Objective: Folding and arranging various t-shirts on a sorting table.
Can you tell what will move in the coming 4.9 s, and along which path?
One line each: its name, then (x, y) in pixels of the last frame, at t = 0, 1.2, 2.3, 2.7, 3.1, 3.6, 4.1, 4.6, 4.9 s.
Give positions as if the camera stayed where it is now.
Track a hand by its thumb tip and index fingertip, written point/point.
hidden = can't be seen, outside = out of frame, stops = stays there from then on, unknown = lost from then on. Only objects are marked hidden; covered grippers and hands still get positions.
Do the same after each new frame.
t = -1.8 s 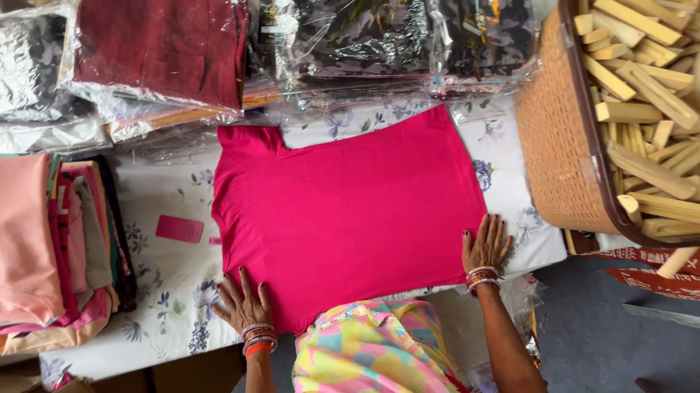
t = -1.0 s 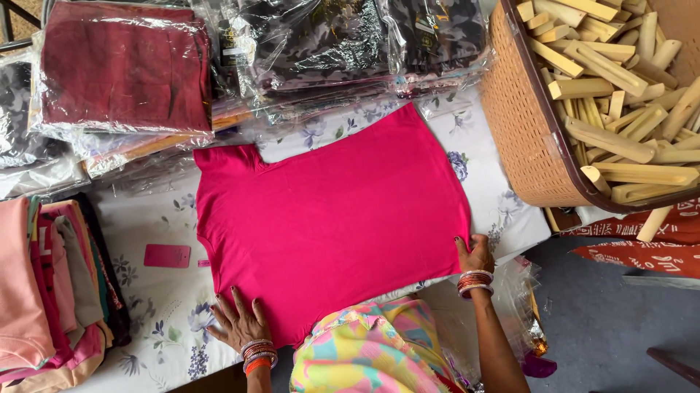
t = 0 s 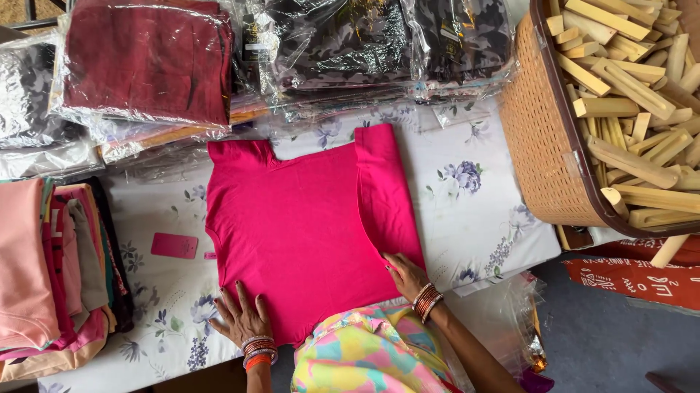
magenta t-shirt: (317, 231) (319, 238) (337, 234) (338, 235) (341, 241) (318, 225) stops
left hand: (259, 296)/(236, 282) (341, 154)/(330, 143) (374, 154)/(378, 138) (374, 142)/(378, 135) (383, 141)/(384, 138) (372, 163)/(367, 152) (391, 160)/(392, 137) (395, 209)/(393, 180) (340, 252)/(328, 226)
right hand: (389, 269)/(385, 251) (395, 291)/(397, 278) (428, 268)/(434, 258) (428, 286)/(440, 280) (435, 290)/(441, 290) (373, 216)/(389, 192) (401, 295)/(417, 268) (405, 307)/(414, 277) (382, 291)/(381, 261)

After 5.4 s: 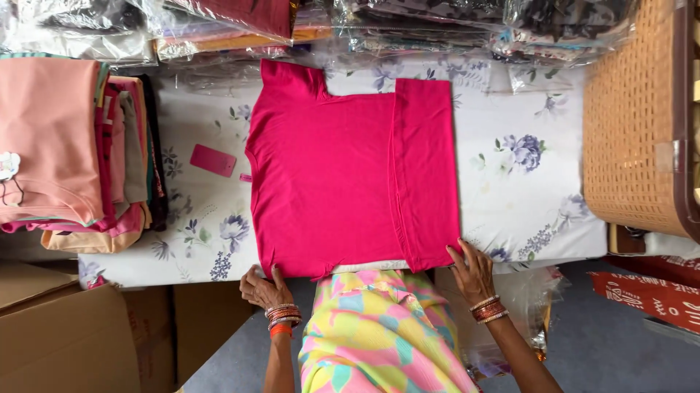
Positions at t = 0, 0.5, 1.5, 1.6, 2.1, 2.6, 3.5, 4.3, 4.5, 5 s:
magenta t-shirt: (352, 178) (356, 178) (354, 165) (355, 161) (355, 159) (352, 162) (354, 173) (376, 172) (379, 172) (383, 179)
left hand: (274, 265)/(250, 268) (282, 266)/(261, 276) (266, 239)/(267, 231) (266, 218)/(267, 210) (255, 209)/(248, 203) (270, 240)/(263, 237) (315, 257)/(307, 239) (295, 283)/(301, 278) (293, 286)/(298, 281) (288, 292)/(300, 287)
right hand: (452, 266)/(451, 244) (456, 270)/(453, 247) (459, 237)/(455, 230) (459, 219)/(454, 209) (444, 199)/(448, 181) (449, 216)/(447, 211) (411, 265)/(417, 245) (517, 244)/(520, 240) (523, 247)/(523, 245) (527, 261)/(533, 250)

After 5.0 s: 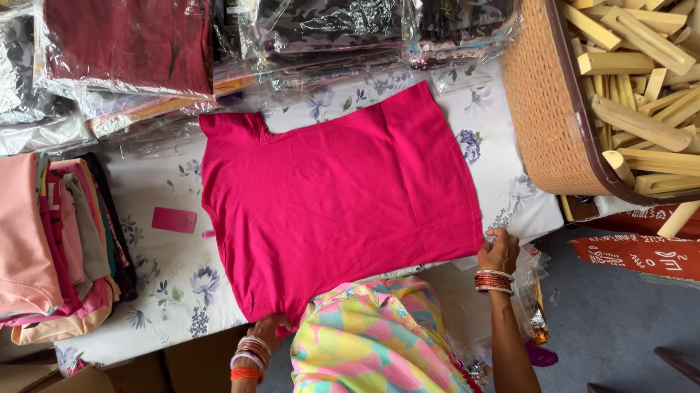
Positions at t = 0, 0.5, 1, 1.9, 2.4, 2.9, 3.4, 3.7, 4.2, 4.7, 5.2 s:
left hand: (273, 335)/(284, 326) (305, 254)/(285, 231) (283, 239)/(258, 220) (265, 179)/(242, 165) (264, 182)/(242, 167) (264, 181)/(241, 166) (262, 179)/(238, 165) (265, 181)/(243, 164) (253, 264)/(226, 257) (250, 275)/(222, 267) (261, 309)/(265, 309)
right hand: (489, 246)/(492, 234) (380, 239)/(384, 208) (397, 201)/(411, 174) (431, 110)/(443, 105) (363, 166)/(367, 141) (403, 106)/(418, 82) (440, 179)/(463, 159) (436, 178)/(462, 159) (437, 213)/(460, 193) (460, 214)/(490, 195) (413, 259)/(427, 231)

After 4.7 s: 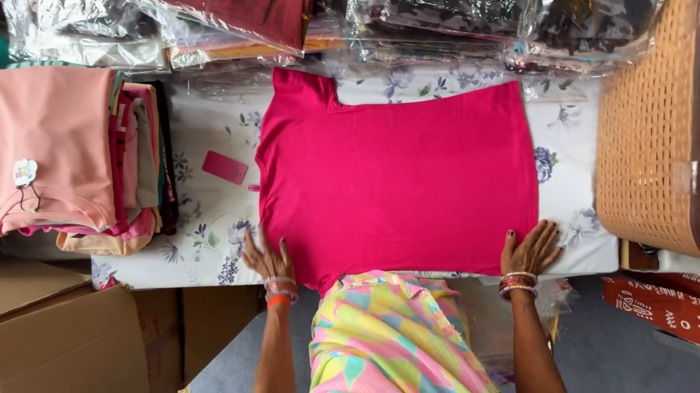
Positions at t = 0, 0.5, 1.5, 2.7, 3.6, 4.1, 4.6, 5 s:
magenta t-shirt: (396, 186) (396, 186) (392, 188) (402, 168) (395, 167) (392, 170) (399, 171) (398, 170)
left hand: (283, 239)/(259, 225) (282, 273)/(285, 274) (271, 266)/(271, 249) (249, 187)/(247, 184) (263, 220)/(262, 221) (261, 224)/(259, 221) (264, 227)/(255, 218) (359, 233)/(349, 203)
right hand: (511, 233)/(548, 222) (449, 266)/(471, 242) (463, 267)/(470, 244) (520, 192)/(526, 188) (528, 215)/(532, 220) (506, 221)/(529, 209) (507, 220)/(534, 201) (383, 240)/(391, 207)

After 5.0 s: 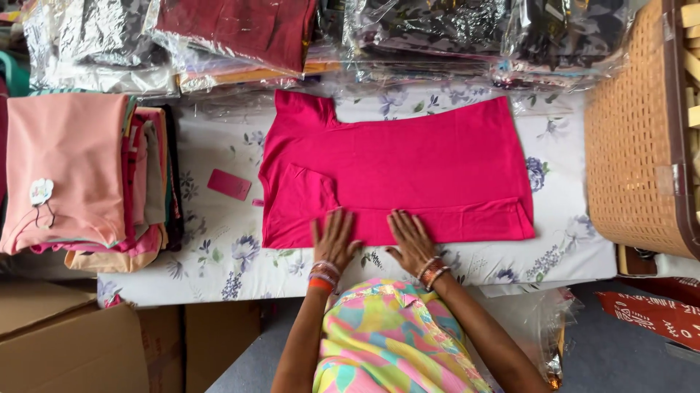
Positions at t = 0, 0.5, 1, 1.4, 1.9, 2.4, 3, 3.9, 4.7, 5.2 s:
left hand: (360, 242)/(349, 212) (285, 239)/(265, 223) (291, 212)/(311, 215) (277, 217)/(311, 218) (267, 216)/(303, 218) (287, 212)/(279, 205) (283, 210)/(274, 207) (309, 216)/(296, 203) (297, 221)/(286, 200) (306, 155)/(286, 132)
right hand: (384, 247)/(390, 215) (495, 218)/(519, 196) (417, 197)/(413, 182) (331, 190)/(335, 173) (326, 226)/(323, 226) (343, 236)/(321, 232) (328, 234)/(328, 228) (327, 247)/(320, 223) (463, 224)/(473, 195) (482, 146)/(471, 121)

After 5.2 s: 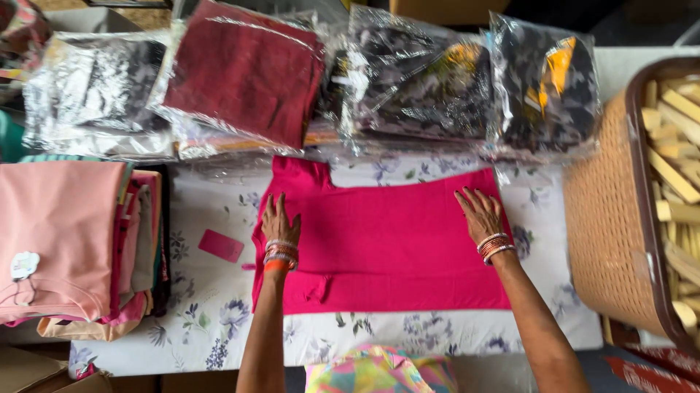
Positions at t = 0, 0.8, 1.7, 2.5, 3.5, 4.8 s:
magenta t-shirt: (383, 247) (385, 253) (392, 264) stops
left hand: (299, 215)/(281, 192) (279, 196)/(266, 190) (253, 266)/(257, 260) (272, 231)/(265, 216) (293, 232)/(285, 211) (300, 241)/(294, 225)
right hand: (469, 213)/(459, 190) (470, 206)/(470, 199) (481, 259)/(475, 248) (459, 265)/(466, 240) (483, 227)/(499, 204) (436, 278)/(445, 258)

